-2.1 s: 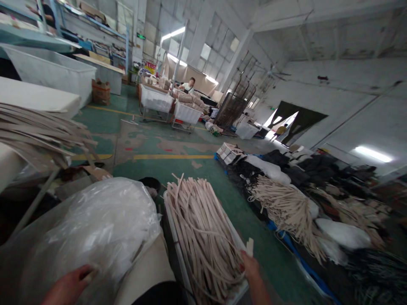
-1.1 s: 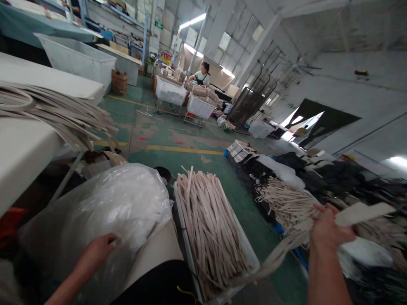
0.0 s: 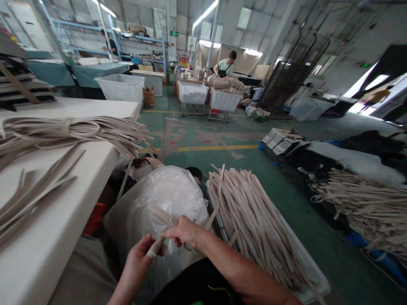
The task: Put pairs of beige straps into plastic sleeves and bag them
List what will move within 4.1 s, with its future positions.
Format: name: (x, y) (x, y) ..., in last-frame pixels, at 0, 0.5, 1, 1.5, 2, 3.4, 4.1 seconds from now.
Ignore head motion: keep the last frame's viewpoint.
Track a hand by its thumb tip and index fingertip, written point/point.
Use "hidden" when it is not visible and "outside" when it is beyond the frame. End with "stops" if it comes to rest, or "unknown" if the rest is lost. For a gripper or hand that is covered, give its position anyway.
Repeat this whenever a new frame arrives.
pair of beige straps: (191, 242) (184, 221) (182, 232) (171, 245) (170, 238) (178, 241) (164, 237)
clear plastic sleeve: (159, 244) (164, 239) (135, 220) (134, 222) (142, 223) (146, 221) (145, 222)
left hand: (163, 243)/(160, 248) (168, 239)/(172, 242) (145, 221)/(144, 224) (144, 224)/(145, 225) (149, 229)/(155, 226) (156, 228)/(160, 228) (153, 225)/(164, 225)
right hand: (161, 234)/(167, 236) (158, 212)/(161, 214) (171, 235)/(174, 246) (167, 253)/(169, 260) (157, 247)/(158, 251) (175, 196)/(173, 208) unknown

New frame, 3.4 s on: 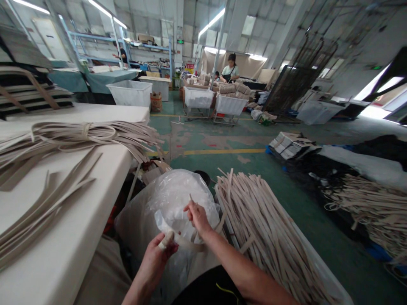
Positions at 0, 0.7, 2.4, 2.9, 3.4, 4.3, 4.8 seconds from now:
pair of beige straps: (194, 246) (182, 241) (155, 234) (158, 237) (167, 234) (158, 248) (163, 252)
clear plastic sleeve: (162, 224) (163, 225) (134, 211) (134, 215) (144, 217) (138, 223) (141, 225)
left hand: (173, 232)/(175, 232) (173, 228)/(181, 229) (151, 228)/(165, 228) (150, 226)/(163, 225) (154, 229)/(168, 226) (143, 221)/(149, 219) (148, 226)/(154, 223)

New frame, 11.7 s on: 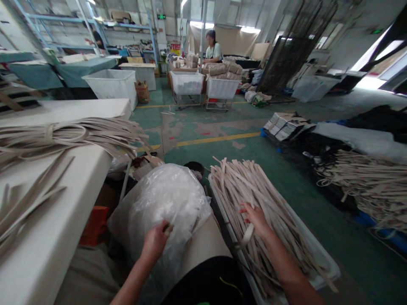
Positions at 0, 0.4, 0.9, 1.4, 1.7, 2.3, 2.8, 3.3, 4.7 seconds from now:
pair of beige straps: (247, 237) (206, 254) (182, 232) (167, 229) (167, 229) (161, 214) (160, 212) (164, 211) hidden
clear plastic sleeve: hidden (158, 265) (148, 251) (132, 231) (131, 234) (141, 230) (142, 224) (144, 227) hidden
left hand: (171, 228)/(172, 232) (159, 264)/(164, 250) (135, 275)/(151, 261) (132, 242)/(138, 225) (140, 244)/(146, 245) (154, 258)/(163, 253) (154, 244)/(151, 251) (158, 261)/(162, 255) unknown
right hand: (243, 204)/(240, 204) (181, 229)/(177, 249) (146, 215)/(148, 218) (126, 227)/(135, 229) (117, 225)/(124, 226) (115, 204)/(119, 209) (116, 196)/(120, 202) (121, 195)/(125, 199) unknown

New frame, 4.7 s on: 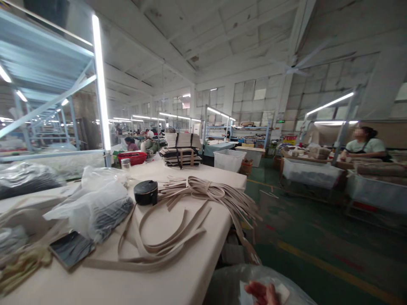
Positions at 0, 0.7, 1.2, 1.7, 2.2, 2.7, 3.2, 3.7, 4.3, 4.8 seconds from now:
clear plastic sleeve: hidden outside outside outside outside outside outside outside outside (224, 297)

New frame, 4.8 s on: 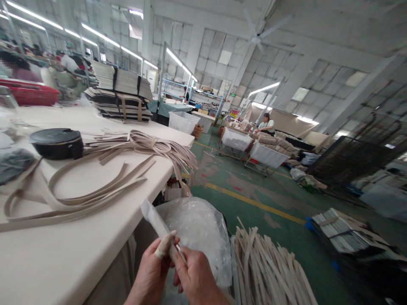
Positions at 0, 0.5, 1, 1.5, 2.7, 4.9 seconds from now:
pair of beige straps: (173, 246) (174, 249) (168, 259) (174, 250) (176, 249) hidden
clear plastic sleeve: (153, 215) (155, 220) (145, 222) (156, 223) (162, 232) hidden
left hand: (171, 235)/(176, 237) (168, 239)/(175, 238) (162, 237)/(165, 233) (177, 247)/(184, 252) (177, 244)/(185, 245) unknown
right hand: (174, 251)/(173, 270) (181, 252)/(179, 270) (174, 255)/(172, 273) (180, 257)/(178, 277) (178, 253)/(177, 272) unknown

